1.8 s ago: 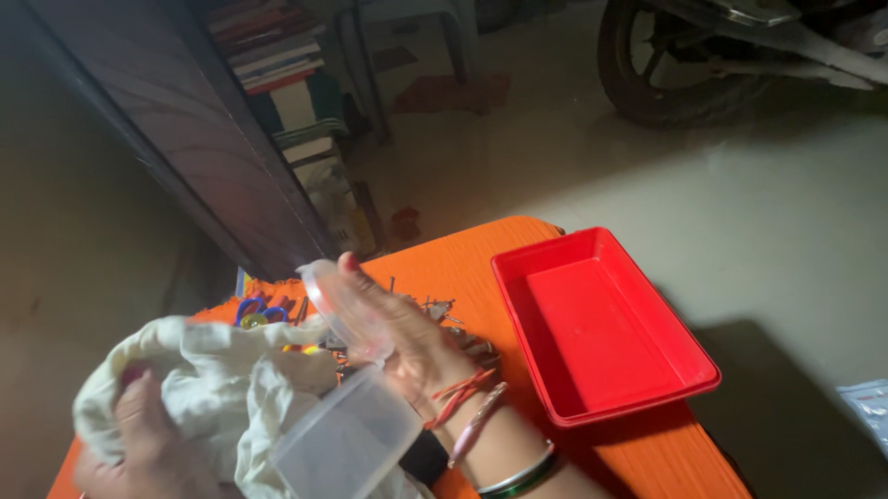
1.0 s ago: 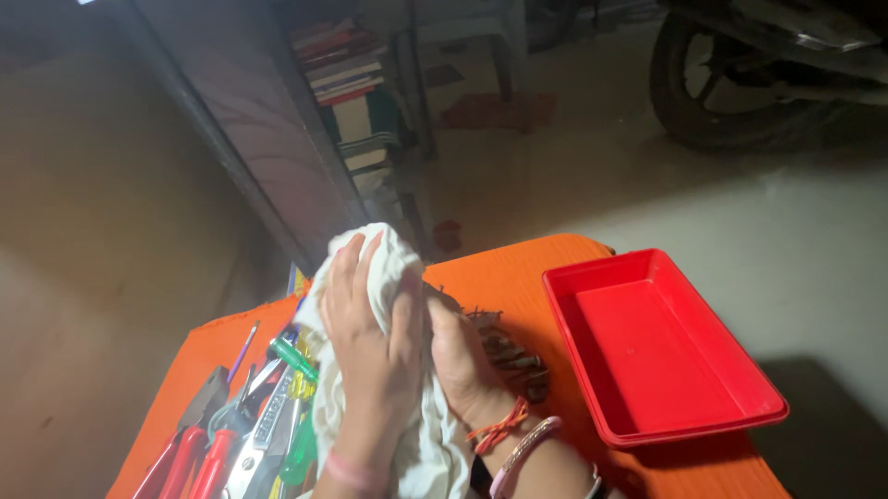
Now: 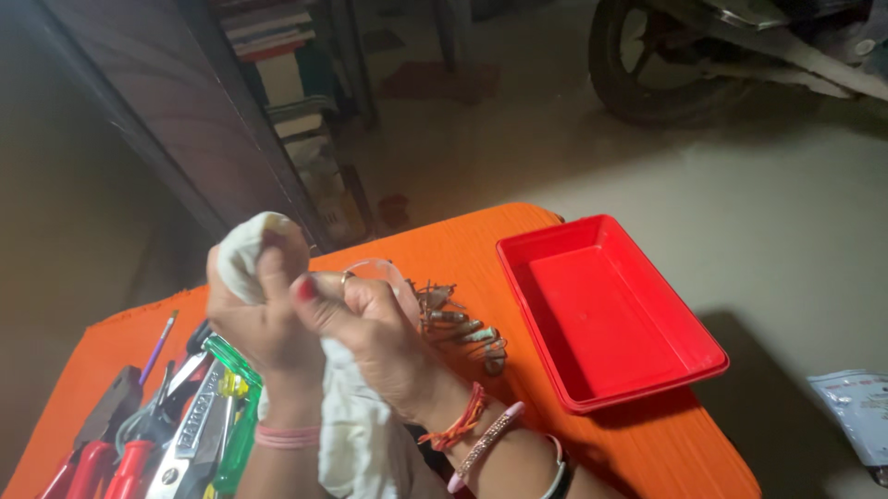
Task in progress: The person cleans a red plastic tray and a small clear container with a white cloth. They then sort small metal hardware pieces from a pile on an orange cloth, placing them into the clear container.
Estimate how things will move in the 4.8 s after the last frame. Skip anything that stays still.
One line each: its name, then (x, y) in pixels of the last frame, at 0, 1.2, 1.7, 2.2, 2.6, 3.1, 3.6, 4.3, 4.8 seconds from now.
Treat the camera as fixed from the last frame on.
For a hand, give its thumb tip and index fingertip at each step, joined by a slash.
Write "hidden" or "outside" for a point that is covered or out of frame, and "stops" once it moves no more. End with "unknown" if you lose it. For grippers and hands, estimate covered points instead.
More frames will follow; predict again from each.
white cloth: (333, 395) (302, 407) (321, 421) (321, 421) (321, 421) (321, 421) (321, 421) (321, 421) (379, 458)
small clear container with hinged lid: (382, 298) (406, 363) (410, 386) (368, 268) (463, 220) (458, 238) (471, 232) (487, 228) (487, 228)
red plastic tray: (608, 313) (608, 313) (608, 313) (608, 313) (608, 313) (580, 317) (603, 310) stops
left hand: (273, 241)/(275, 233) (264, 266)/(297, 266) (339, 282)/(388, 271) (313, 245)/(324, 236) (423, 186)/(423, 189) (429, 232)/(425, 213) (446, 226)/(433, 212) (407, 215)/(390, 199) (346, 426)/(333, 361)
right hand: (310, 280)/(278, 306) (506, 176)/(459, 210) (502, 178)/(474, 228) (526, 188)/(508, 170) (664, 190)/(655, 164) (594, 248)/(588, 229) (507, 237)/(498, 209) (424, 225)/(432, 200) (433, 223)/(436, 207)

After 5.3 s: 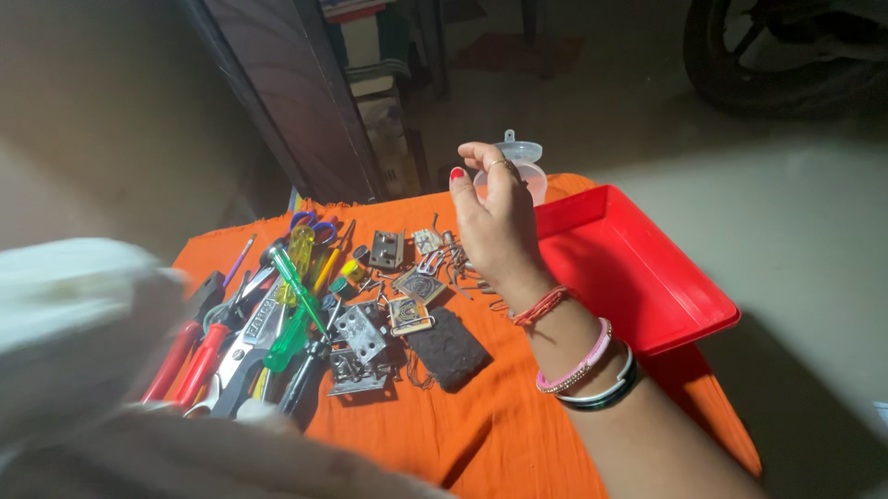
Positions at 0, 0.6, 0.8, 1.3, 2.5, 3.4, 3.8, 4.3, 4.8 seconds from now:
white cloth: (97, 360) (216, 382) (208, 327) stops
small silver latch piece: (431, 261) (431, 261) (431, 261) hidden hidden (447, 237) (452, 198) (521, 200) (508, 207)
left hand: (76, 316)/(83, 276) (228, 288)/(209, 273) (330, 221)/(335, 205) (449, 241)/(448, 247) (431, 254)/(419, 248) (434, 245)/(435, 248) (433, 214)/(428, 226) (442, 218)/(423, 229) (427, 289)/(417, 273)
right hand: (456, 174)/(462, 153) (452, 181)/(450, 162) (486, 161)/(473, 149) (498, 165)/(480, 158) (435, 298)/(437, 275) (459, 221)/(449, 243) (463, 198)/(455, 194) (532, 196)/(537, 199) (451, 243)/(449, 228)

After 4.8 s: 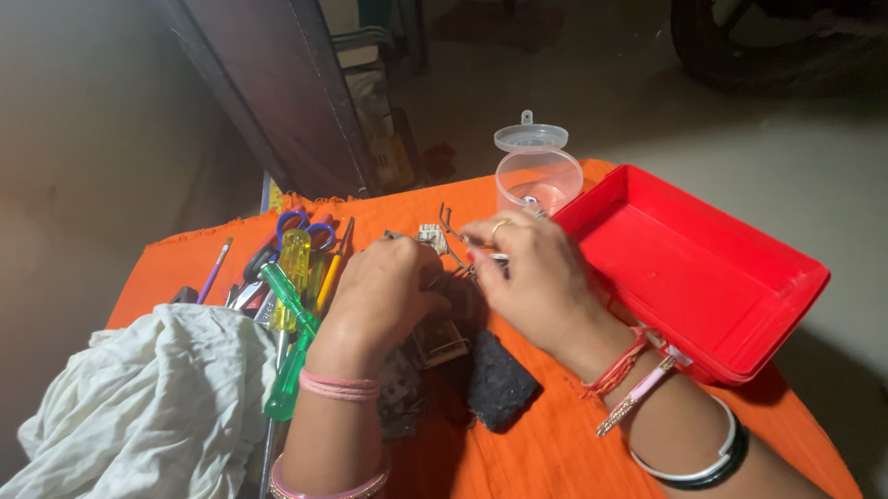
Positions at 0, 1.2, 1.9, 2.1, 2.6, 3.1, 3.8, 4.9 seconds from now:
square brass hinge plate: (438, 341) (438, 341) (440, 313) (445, 257) (429, 219) (455, 190) (519, 191) (527, 200)
left hand: (440, 305)/(426, 285) (439, 321)/(417, 290) (450, 293)/(443, 275) (429, 248)/(441, 238) (394, 206)/(419, 211) (394, 172)/(461, 198) (392, 200)/(438, 225) (428, 281)/(419, 279)
right hand: (473, 252)/(468, 232) (463, 260)/(467, 248) (459, 239)/(464, 229) (477, 239)/(456, 214) (475, 246)/(450, 200) (517, 217)/(480, 172) (540, 191)/(544, 185) (457, 257)/(434, 246)

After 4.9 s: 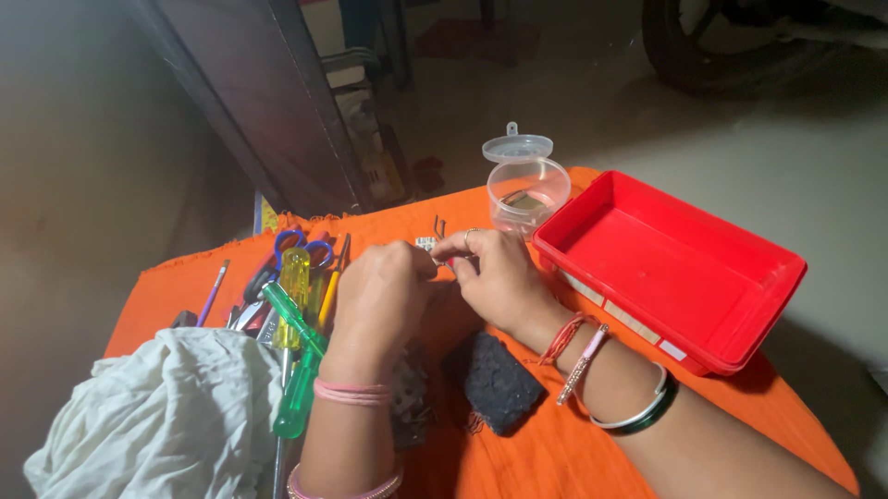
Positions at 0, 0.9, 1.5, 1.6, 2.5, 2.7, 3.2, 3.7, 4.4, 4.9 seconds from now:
left hand: (434, 283)/(425, 281) (415, 237)/(415, 236) (417, 215)/(422, 256) (417, 212)/(424, 260) (389, 207)/(394, 214) (368, 235)/(361, 231) (393, 269)/(392, 255) (412, 247)/(405, 247) (430, 249)/(400, 240) (426, 247)/(401, 245)
right hand: (460, 259)/(438, 250) (430, 254)/(427, 245) (429, 248)/(440, 281) (433, 242)/(439, 277) (490, 199)/(481, 179) (483, 211)/(474, 199) (482, 231)/(463, 210) (503, 195)/(493, 178) (511, 197)/(500, 175) (498, 204)/(486, 191)

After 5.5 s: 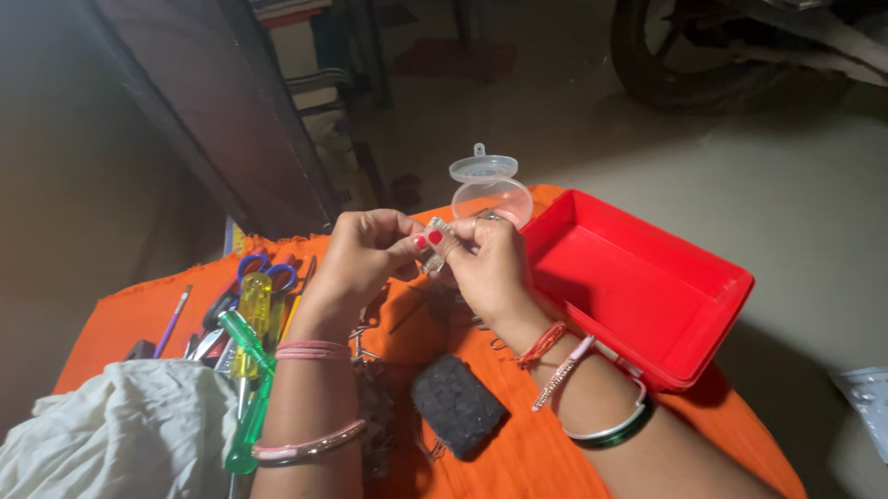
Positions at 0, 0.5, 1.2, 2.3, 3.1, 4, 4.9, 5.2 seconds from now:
small whitish perforated hinge: (437, 243) (456, 238) (480, 232) stops
small silver metal bracket: hidden hidden hidden (442, 230) (415, 245) (482, 210) (484, 228) (484, 228)
left hand: (424, 239)/(424, 245) (398, 203)/(398, 234) (448, 279)/(456, 273) (428, 224)/(429, 257) (410, 234)/(422, 250) (413, 247)/(412, 249) (397, 254)/(407, 242) (487, 309)/(484, 306)
right hand: (428, 234)/(427, 242) (479, 201)/(469, 183) (491, 232)/(478, 204) (439, 232)/(438, 217) (420, 245)/(422, 234) (489, 214)/(494, 207) (494, 213)/(491, 205) (497, 208)/(493, 204)

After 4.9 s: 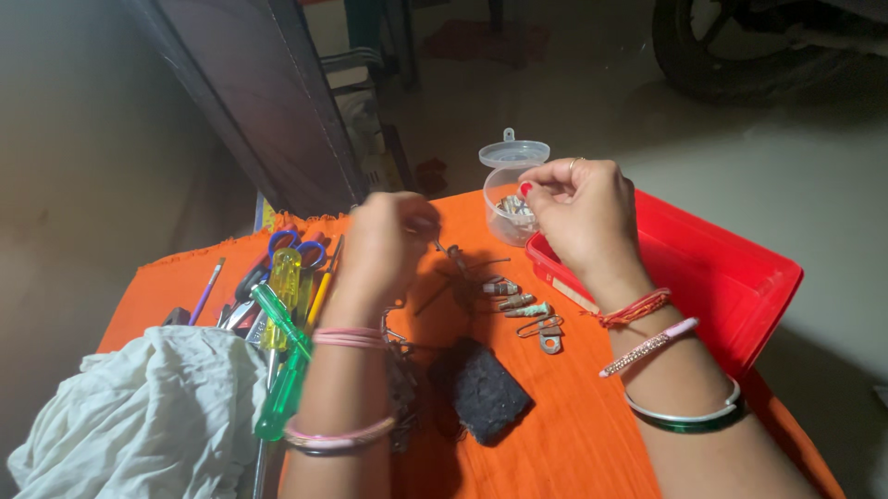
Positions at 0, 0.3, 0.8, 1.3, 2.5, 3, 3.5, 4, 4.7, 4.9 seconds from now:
white cloth: (146, 414) (146, 414) (146, 414) (146, 414) (146, 414) (146, 414) (146, 414) (146, 414) outside (112, 484)
silver flat-headed bolt: (458, 261) (458, 261) (458, 261) (458, 261) (445, 248) (440, 233) (434, 217) (406, 202) (364, 251) (363, 259)
left hand: (426, 226)/(438, 215) (515, 287)/(512, 284) (432, 272)/(436, 262) (365, 255)/(369, 246) (363, 241)/(367, 240) (435, 240)/(421, 235) (428, 225)/(442, 248) (398, 214)/(416, 235) (143, 314)/(117, 326) (269, 272)/(255, 244)
right hand: (531, 188)/(527, 180) (534, 183)/(530, 179) (504, 226)/(493, 213) (486, 278)/(472, 257) (454, 235)/(441, 219) (446, 222)/(442, 235) (450, 216)/(434, 213) (455, 188)/(434, 228) (391, 261)/(368, 263) (379, 273)/(360, 274)

